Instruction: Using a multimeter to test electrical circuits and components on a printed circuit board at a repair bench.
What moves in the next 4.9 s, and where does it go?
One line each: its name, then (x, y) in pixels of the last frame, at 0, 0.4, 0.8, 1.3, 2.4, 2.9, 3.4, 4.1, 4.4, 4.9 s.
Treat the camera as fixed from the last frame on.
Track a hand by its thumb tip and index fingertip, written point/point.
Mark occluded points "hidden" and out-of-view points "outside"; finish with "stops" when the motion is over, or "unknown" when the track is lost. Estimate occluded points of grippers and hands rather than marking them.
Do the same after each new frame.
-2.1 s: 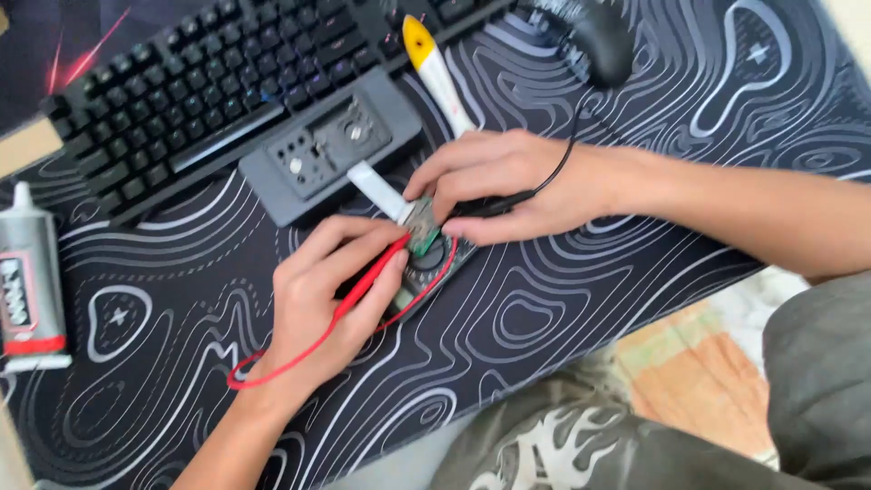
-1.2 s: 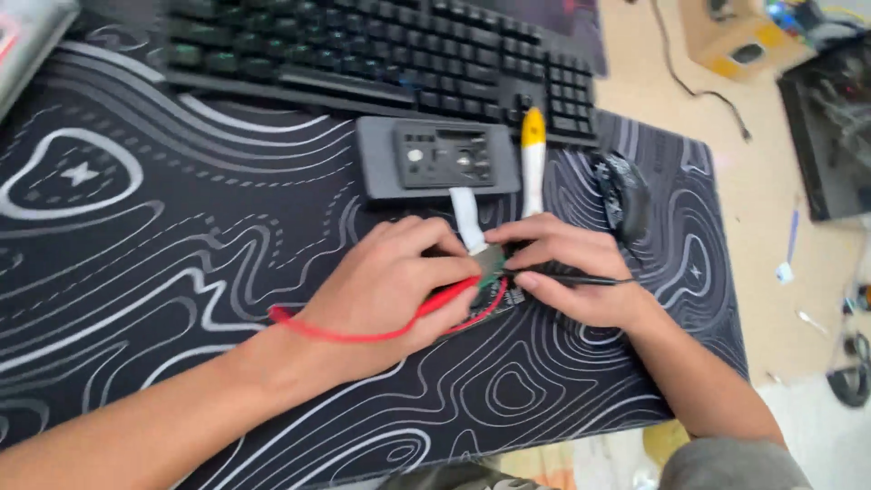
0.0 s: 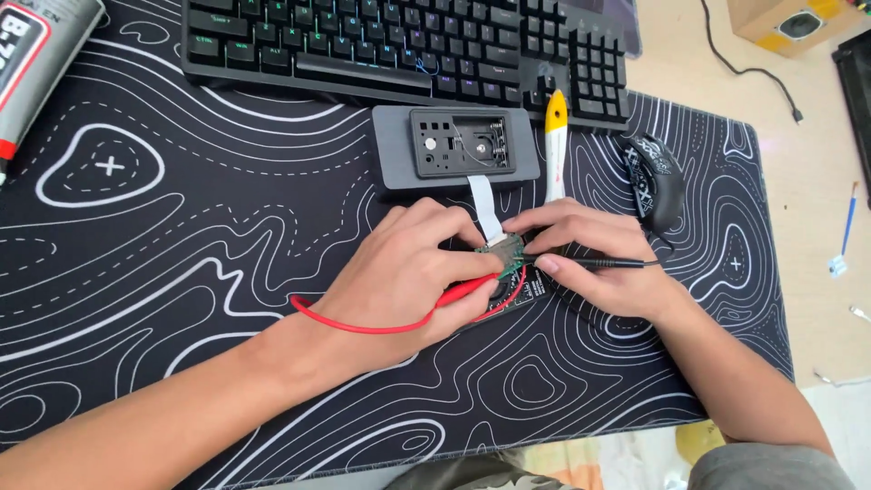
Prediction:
small green circuit board: (506, 255) (512, 257) (514, 257) stops
left hand: (494, 288)/(494, 286) (500, 289)/(507, 275) (497, 292)/(509, 276) (498, 288)/(511, 272) (507, 276)/(519, 264) (500, 294)/(510, 276) (501, 288)/(510, 272) (507, 282)/(521, 266) stops

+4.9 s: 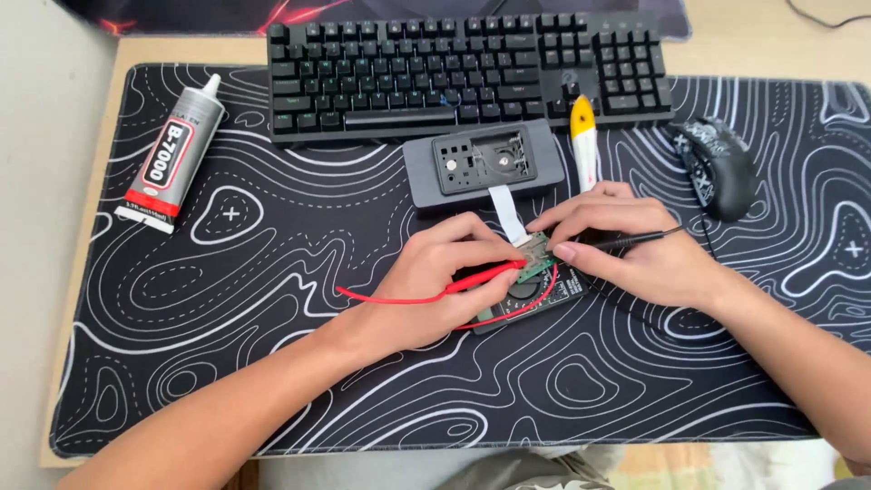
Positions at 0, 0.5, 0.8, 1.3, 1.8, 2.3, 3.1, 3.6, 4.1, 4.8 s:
black multimeter probe: (616, 241) (614, 255) stops
left hand: (514, 275)/(531, 258) (512, 272)/(528, 254) (511, 271)/(529, 255) (511, 272)/(530, 257) (509, 275)/(524, 255) (509, 278)/(522, 266) (511, 277)/(529, 262) (510, 281)/(527, 264) (513, 284)/(529, 269) (511, 288)/(523, 280)
right hand: (558, 251)/(554, 255) (555, 259)/(546, 253) (554, 261)/(546, 253) (555, 263)/(545, 253) (556, 266)/(542, 242) (555, 268)/(545, 242) (558, 270)/(549, 255) stops

